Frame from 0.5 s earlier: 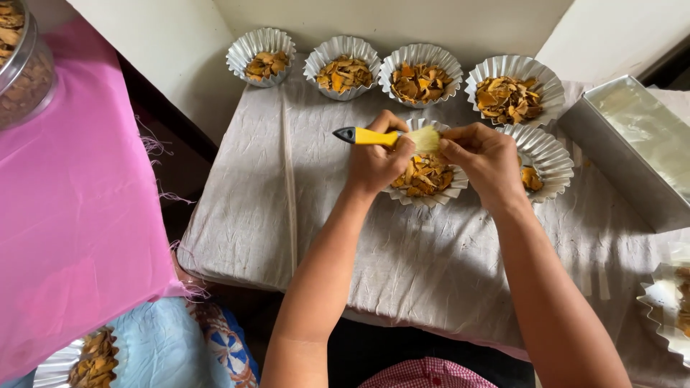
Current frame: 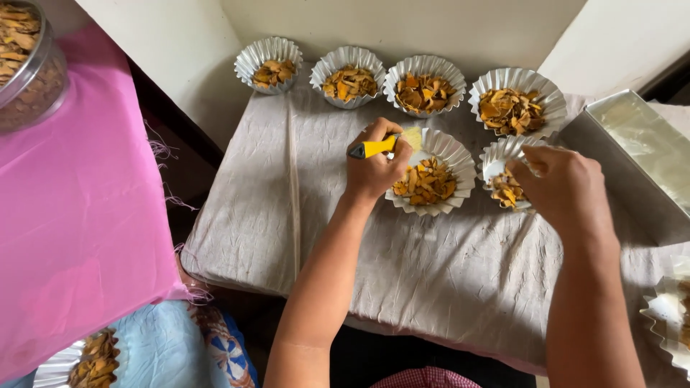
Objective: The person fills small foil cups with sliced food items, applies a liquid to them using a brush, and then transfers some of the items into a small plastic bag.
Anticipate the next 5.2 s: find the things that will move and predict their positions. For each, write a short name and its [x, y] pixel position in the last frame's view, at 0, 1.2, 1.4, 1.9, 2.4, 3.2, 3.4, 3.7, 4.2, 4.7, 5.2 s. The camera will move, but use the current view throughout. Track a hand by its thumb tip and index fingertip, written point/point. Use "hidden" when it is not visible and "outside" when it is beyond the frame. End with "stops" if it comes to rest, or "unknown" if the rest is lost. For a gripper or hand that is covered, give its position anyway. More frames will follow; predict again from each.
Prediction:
dried orange-brown slice: hidden [494, 144] [511, 165] hidden hidden hidden hidden hidden hidden hidden hidden
left hand: [400, 136]/[398, 133] [407, 144]/[406, 137] [404, 140]/[401, 132] [407, 137]/[403, 132] [411, 148]/[414, 141] [400, 137]/[400, 133] [402, 137]/[402, 133] [404, 141]/[406, 135] [409, 142]/[407, 142] [406, 143]/[407, 138] [415, 148]/[419, 142]
right hand: [507, 159]/[520, 144] [496, 161]/[499, 155] [514, 172]/[517, 166] [424, 176]/[425, 173] [471, 143]/[470, 134] [417, 183]/[425, 177] [412, 183]/[423, 172] [434, 168]/[438, 162] [532, 159]/[537, 149] [436, 194]/[445, 195] [455, 157]/[462, 144]

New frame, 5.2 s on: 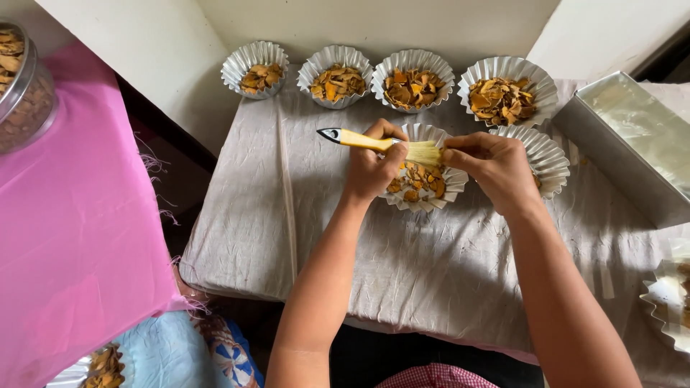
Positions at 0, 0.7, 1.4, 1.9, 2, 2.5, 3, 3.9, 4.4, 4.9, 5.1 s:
yellow-handled brush: [377, 143] [366, 137] [374, 143] [365, 139] [366, 139] [352, 136] [358, 139] [371, 143] [363, 139] [378, 144] [379, 148]
dried orange-brown slice: hidden hidden [437, 135] [504, 122] [507, 161] [510, 161] [510, 161] hidden hidden hidden hidden
left hand: [402, 148]/[406, 142] [389, 139]/[389, 133] [400, 142]/[402, 135] [392, 135]/[391, 136] [392, 134]/[391, 136] [377, 132]/[377, 126] [387, 135]/[388, 130] [395, 138]/[395, 140] [390, 139]/[390, 134] [399, 146]/[401, 138] [405, 145]/[405, 139]
right hand: [442, 155]/[449, 142] [418, 185]/[425, 167] [440, 141]/[440, 132] [507, 145]/[506, 134] [516, 155]/[517, 150] [392, 193]/[387, 181] [429, 170]/[430, 164] [527, 159]/[528, 136] [420, 180]/[425, 175] [450, 146]/[448, 139] [457, 146]/[455, 138]

